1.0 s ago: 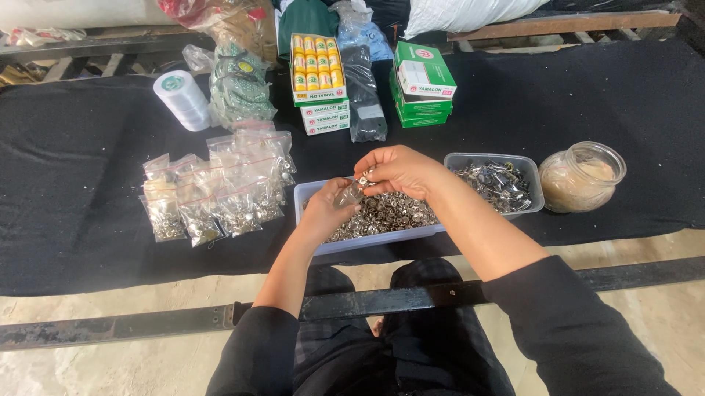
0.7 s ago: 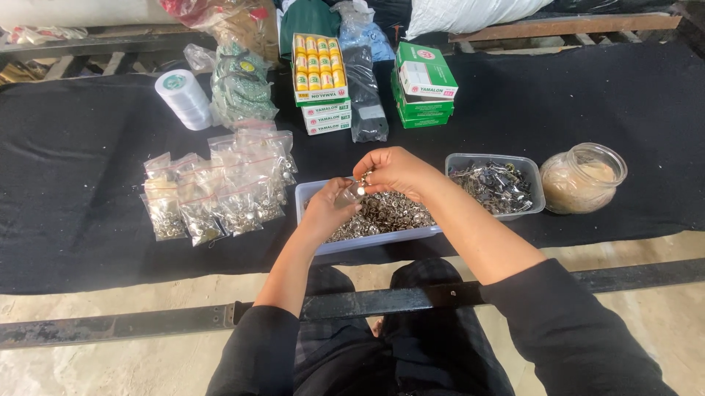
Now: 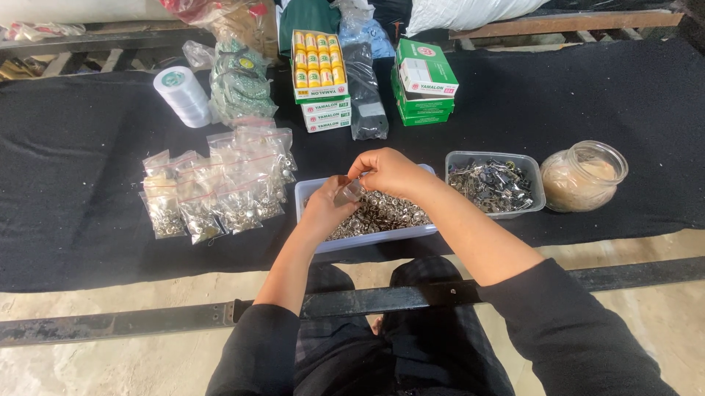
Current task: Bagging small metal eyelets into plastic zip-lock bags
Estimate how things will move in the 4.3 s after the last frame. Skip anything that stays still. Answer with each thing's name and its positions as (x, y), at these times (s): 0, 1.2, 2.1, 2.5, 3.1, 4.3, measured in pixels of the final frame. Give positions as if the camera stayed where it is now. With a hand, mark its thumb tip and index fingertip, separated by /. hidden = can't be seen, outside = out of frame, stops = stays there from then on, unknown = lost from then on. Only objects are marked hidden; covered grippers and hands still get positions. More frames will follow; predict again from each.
pinch of silver metal eyelets: hidden hidden (384, 178) (364, 176) (357, 170) hidden
right hand: (366, 182)/(351, 176) (379, 232)/(361, 210) (377, 178)/(374, 170) (357, 176)/(353, 166) (352, 174)/(350, 163) (368, 183)/(353, 179)

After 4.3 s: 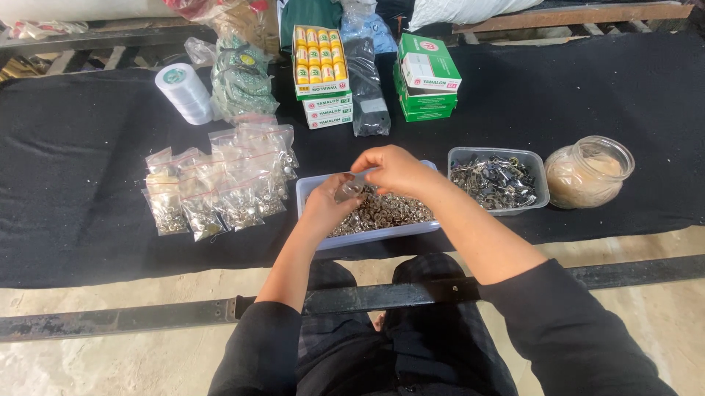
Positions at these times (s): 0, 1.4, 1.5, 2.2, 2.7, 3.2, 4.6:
pinch of silver metal eyelets: hidden (380, 172) (375, 171) (355, 177) hidden hidden hidden
left hand: (362, 203)/(354, 178) (361, 205)/(353, 179) (361, 205)/(353, 179) (362, 202)/(352, 178) (363, 203)/(354, 179) (361, 202)/(354, 177) (359, 214)/(363, 199)
right hand: (370, 180)/(356, 175) (379, 177)/(370, 165) (373, 177)/(365, 165) (361, 180)/(348, 174) (354, 178)/(343, 173) (383, 180)/(361, 176) (368, 177)/(356, 169)

